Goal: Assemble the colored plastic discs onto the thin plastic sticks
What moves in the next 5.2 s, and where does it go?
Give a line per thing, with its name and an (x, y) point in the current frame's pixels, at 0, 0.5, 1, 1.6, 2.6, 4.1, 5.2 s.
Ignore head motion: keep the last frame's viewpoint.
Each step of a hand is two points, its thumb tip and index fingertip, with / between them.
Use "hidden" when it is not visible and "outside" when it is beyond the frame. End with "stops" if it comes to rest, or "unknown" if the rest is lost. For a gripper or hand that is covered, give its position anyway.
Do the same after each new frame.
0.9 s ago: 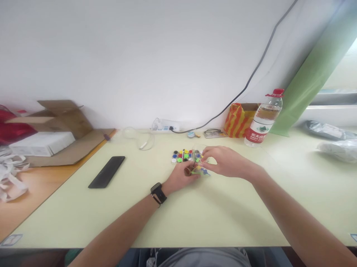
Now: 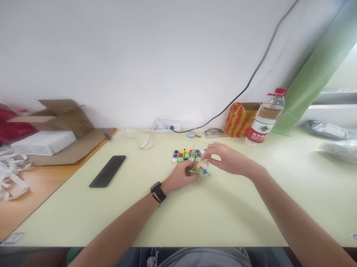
clear plastic bag of discs and sticks: (200, 171) (202, 175) (201, 179) (194, 174) (199, 174) (198, 176) (202, 184)
left hand: (199, 176)/(195, 173) (202, 169)/(202, 167) (199, 163)/(201, 168) (193, 158)/(194, 163) (195, 160)/(192, 165) (197, 159)/(197, 163) (200, 169)/(200, 173)
right hand: (209, 159)/(206, 161) (206, 168)/(205, 166) (206, 168)/(204, 167) (205, 171)/(203, 170) (209, 167)/(213, 165) (207, 167)/(208, 169) (208, 163)/(205, 164)

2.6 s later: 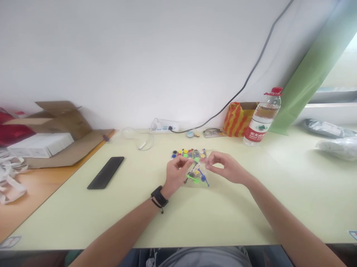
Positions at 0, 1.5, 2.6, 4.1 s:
clear plastic bag of discs and sticks: (197, 174) (197, 176) (200, 184) (199, 181)
left hand: (193, 160)/(190, 165) (195, 159)/(195, 163) (198, 169)/(198, 173) (195, 164)/(195, 161)
right hand: (207, 167)/(211, 165) (205, 167)/(207, 169) (206, 163)/(203, 164) (205, 163)/(203, 166)

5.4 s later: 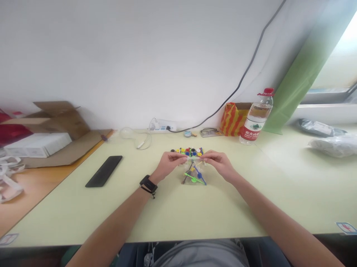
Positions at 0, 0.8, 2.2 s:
clear plastic bag of discs and sticks: (194, 173) (195, 172) (205, 191)
yellow disc on a thin stick: (192, 169) (194, 168) (203, 186)
left hand: (187, 160)/(188, 158) (188, 161)/(188, 159) (196, 174)/(194, 176)
right hand: (203, 159)/(200, 158) (204, 160)/(198, 160) (211, 175)/(220, 184)

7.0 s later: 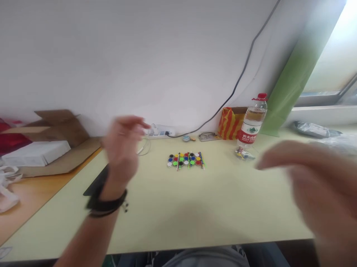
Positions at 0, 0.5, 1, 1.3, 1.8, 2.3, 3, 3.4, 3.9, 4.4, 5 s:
red plastic disc: (199, 162) (199, 162) (199, 162) (199, 162) (197, 172) (195, 176) (188, 168) (188, 168) (190, 174) (193, 174) (191, 168)
thin reddish plastic stick: (202, 161) (202, 161) (202, 162) (202, 162) (201, 162) (201, 162) (194, 161) (194, 167) (194, 172) (195, 171) hidden
left hand: (140, 129)/(141, 124) (182, 163)/(186, 165) (182, 168)/(185, 169) (186, 171)/(189, 172) (194, 181)/(197, 168) (195, 179)/(196, 178) (193, 174)/(191, 168) (193, 170)/(192, 168) (195, 177)/(194, 175) (196, 177)/(196, 176) (190, 169)/(190, 165)

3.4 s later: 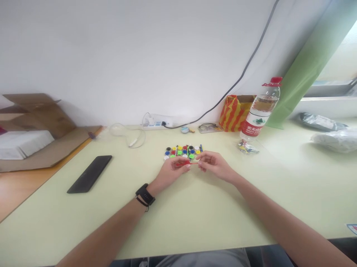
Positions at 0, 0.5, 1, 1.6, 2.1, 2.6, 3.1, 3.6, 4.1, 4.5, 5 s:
red plastic disc: (187, 163) (189, 170) (193, 170) (190, 163) stops
thin reddish plastic stick: (195, 164) (194, 169) (196, 168) hidden hidden hidden (194, 172) (192, 167) stops
left hand: (192, 166)/(191, 163) (194, 174)/(193, 171) (196, 174)/(196, 173) (190, 165)/(190, 159) (189, 165)/(189, 159) (189, 164)/(188, 159) (191, 167)/(191, 162) (189, 164)/(190, 160) stops
right hand: (199, 164)/(197, 161) (198, 169)/(198, 170) (199, 168)/(198, 168) (198, 160)/(199, 144) (200, 155)/(197, 150) (199, 155)/(198, 169) (193, 166)/(194, 160) (198, 162)/(193, 159) (194, 166)/(190, 157) (197, 162)/(198, 144) (195, 164)/(190, 153)

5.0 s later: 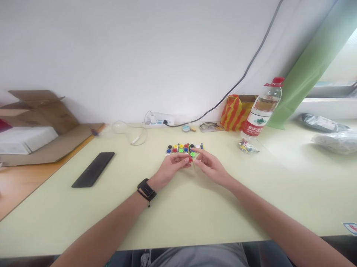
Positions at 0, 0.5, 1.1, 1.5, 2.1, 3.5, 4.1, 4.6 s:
right hand: (196, 161)/(191, 151) (196, 161)/(206, 139) (195, 161)/(198, 161) (194, 165)/(194, 153) (198, 158)/(194, 152) (200, 154)/(210, 170) (195, 164)/(193, 153) (197, 161)/(196, 163)

